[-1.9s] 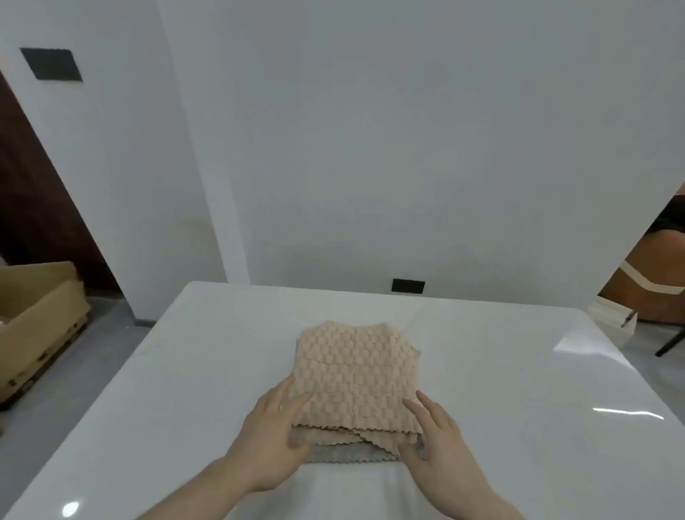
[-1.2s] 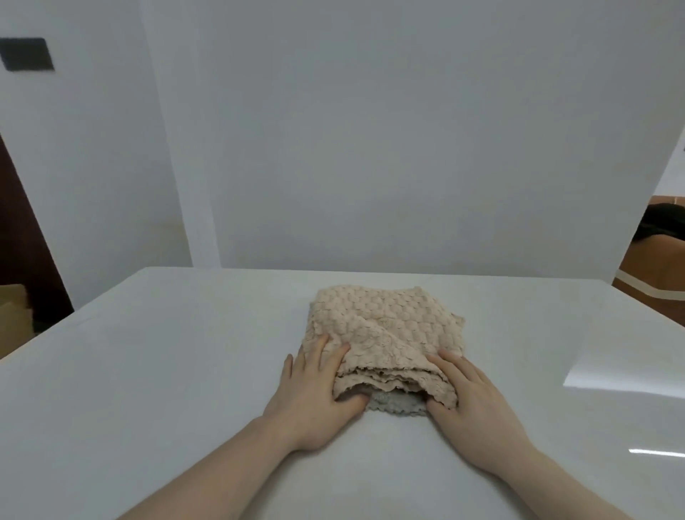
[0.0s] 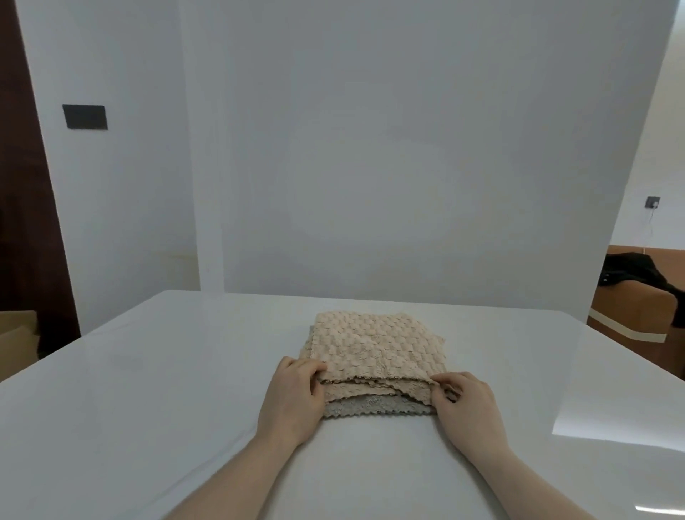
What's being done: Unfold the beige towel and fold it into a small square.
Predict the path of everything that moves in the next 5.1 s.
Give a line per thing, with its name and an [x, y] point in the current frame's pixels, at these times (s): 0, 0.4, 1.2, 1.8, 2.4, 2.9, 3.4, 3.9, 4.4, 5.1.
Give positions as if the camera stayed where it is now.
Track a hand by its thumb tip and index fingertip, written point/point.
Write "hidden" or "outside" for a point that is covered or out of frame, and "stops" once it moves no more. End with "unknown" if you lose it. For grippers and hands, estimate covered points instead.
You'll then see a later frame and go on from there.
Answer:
beige textured towel: [374, 345] [375, 341] [378, 352] [233, 430] [224, 475] [237, 426] [222, 457] [227, 469] [223, 443] [245, 466]
left hand: [316, 378]/[329, 367] [315, 361]/[322, 362] [295, 356]/[308, 346] [66, 236]/[79, 233] [126, 361]/[128, 372] [148, 347]/[148, 352] [108, 442]/[107, 450] [96, 482]/[100, 499] [278, 478]/[273, 424] [172, 465]/[172, 419]
right hand: [435, 386]/[427, 381] [448, 372]/[439, 370] [464, 367]/[457, 357] [388, 289]/[382, 297] [311, 369]/[312, 376] [315, 359]/[309, 360] [312, 471]/[306, 476] outside [319, 444]/[345, 411] [332, 444]/[331, 453]

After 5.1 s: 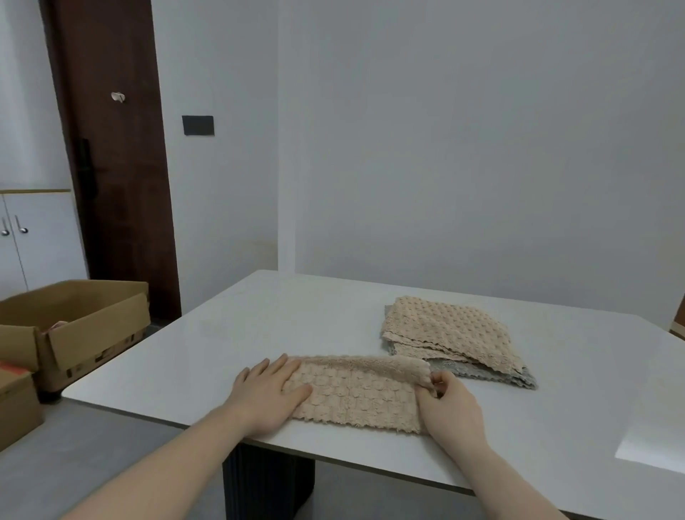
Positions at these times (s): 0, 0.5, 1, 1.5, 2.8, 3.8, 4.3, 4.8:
beige textured towel: [353, 393] [357, 392] [341, 386] [301, 388] [322, 384] [320, 403] [424, 333] [615, 313]
left hand: [308, 382]/[299, 355] [296, 380]/[287, 353] [289, 375]/[286, 351] [284, 352]/[283, 385] [303, 379]/[303, 348] [307, 375]/[301, 371] [410, 282]/[390, 280] [605, 275]/[595, 264]
right hand: [423, 383]/[422, 389] [422, 390]/[428, 382] [375, 337]/[401, 319] [303, 380]/[313, 338] [340, 392]/[345, 364] [352, 394]/[359, 393] [469, 273]/[471, 277] outside

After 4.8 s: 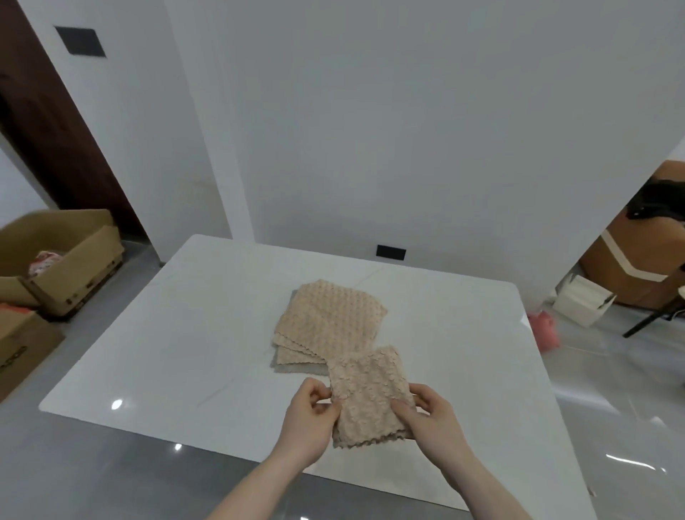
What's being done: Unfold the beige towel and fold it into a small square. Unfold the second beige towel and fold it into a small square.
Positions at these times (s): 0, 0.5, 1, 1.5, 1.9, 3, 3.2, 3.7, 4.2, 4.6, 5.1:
beige textured towel: [369, 397] [424, 380] [469, 364] [515, 358] [503, 319] [495, 317] stops
left hand: [335, 407]/[324, 406] [403, 392]/[412, 368] [464, 375]/[468, 352] [534, 364]/[518, 348] [526, 323]/[509, 312] [502, 413]/[481, 388] [492, 412]/[479, 387] [438, 402]/[434, 377] [395, 463]/[395, 431] [328, 453]/[332, 424] [248, 398]/[259, 378]
right hand: [395, 405]/[395, 393] [457, 383]/[455, 374] [503, 359]/[500, 350] [547, 345]/[540, 339] [530, 308]/[525, 303] [517, 365]/[503, 344] [518, 378]/[499, 356] [490, 396]/[480, 371] [459, 429]/[447, 402] [402, 425]/[393, 399] [316, 402]/[318, 380]

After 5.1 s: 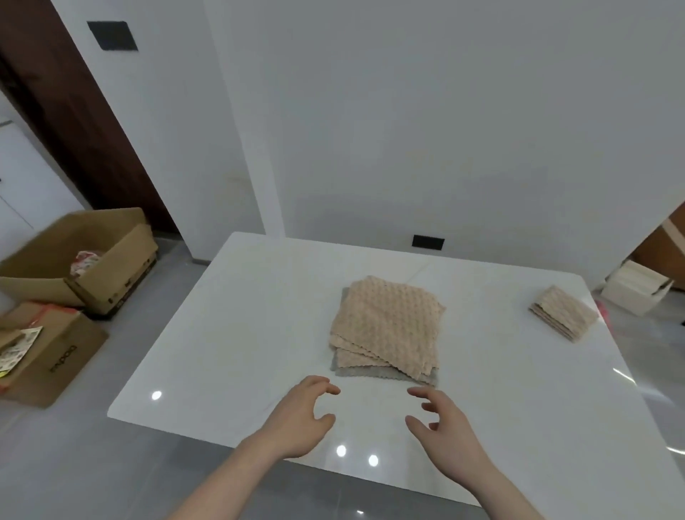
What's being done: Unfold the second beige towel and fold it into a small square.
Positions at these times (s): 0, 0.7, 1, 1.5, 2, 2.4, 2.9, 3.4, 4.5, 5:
beige textured towel: [390, 325] [390, 325] [390, 325] [388, 323] [379, 338] [375, 340] [377, 338] [377, 346] [378, 349] [376, 360]
left hand: [332, 412]/[339, 390] [349, 380]/[359, 356] [354, 344]/[358, 325] [355, 347]/[358, 334] [346, 368]/[350, 362] [337, 369]/[342, 374] [346, 370]/[355, 362] [340, 368]/[352, 368] [343, 374]/[346, 349] [331, 364]/[332, 332]
right hand: [409, 418]/[407, 393] [413, 391]/[414, 368] [401, 372]/[406, 356] [408, 367]/[406, 353] [411, 386]/[409, 368] [410, 385]/[407, 369] [414, 384]/[408, 369] [409, 385]/[404, 382] [412, 389]/[405, 388] [429, 380]/[419, 371]

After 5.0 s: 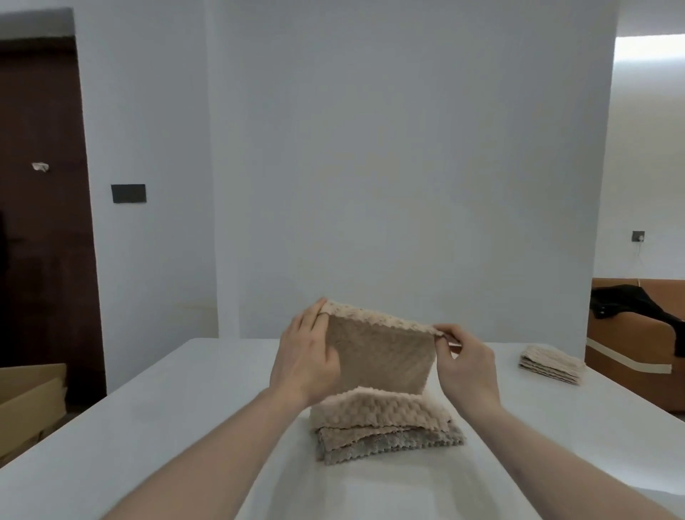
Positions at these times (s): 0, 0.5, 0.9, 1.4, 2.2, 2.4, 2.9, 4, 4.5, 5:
beige textured towel: [377, 348] [360, 456] [348, 496] [355, 479] [358, 494] [359, 502] [368, 507] [355, 497] [357, 498] [328, 495]
left hand: [327, 342]/[327, 304] [259, 346]/[266, 338] [268, 390]/[274, 395] [286, 397]/[294, 397] [276, 476]/[290, 480] [272, 514]/[288, 513] [324, 489]/[336, 477] [296, 477]/[284, 446] [287, 472]/[281, 449] [283, 469]/[283, 454]
right hand: [441, 338]/[428, 331] [444, 339]/[437, 339] [430, 384]/[430, 392] [423, 388]/[417, 387] [445, 484]/[435, 487] [453, 515]/[441, 518] [441, 473]/[433, 481] [424, 478]/[433, 472] [436, 467]/[453, 442] [364, 413]/[390, 387]

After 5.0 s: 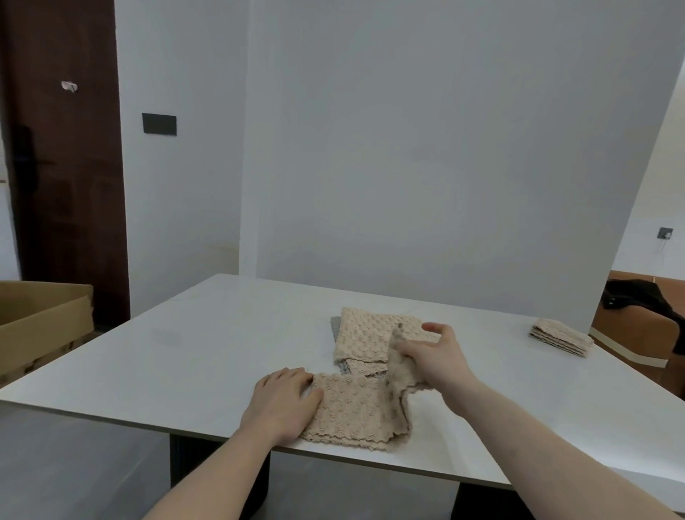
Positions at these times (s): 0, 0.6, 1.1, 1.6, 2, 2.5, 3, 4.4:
beige textured towel: [359, 407] [344, 403] [347, 403] [348, 403] [350, 402] [338, 331] [305, 254] [207, 244]
left hand: [318, 383]/[315, 373] [310, 376]/[315, 372] [324, 385]/[313, 378] [328, 389]/[315, 401] [331, 392]/[315, 400] [313, 323]/[309, 329] [277, 249]/[270, 254] [188, 242]/[189, 242]
right hand: [398, 345]/[422, 327] [374, 372]/[372, 347] [379, 403]/[377, 378] [378, 393]/[382, 403] [376, 410]/[387, 414] [367, 335]/[374, 341] [332, 247]/[333, 253] [220, 239]/[226, 246]

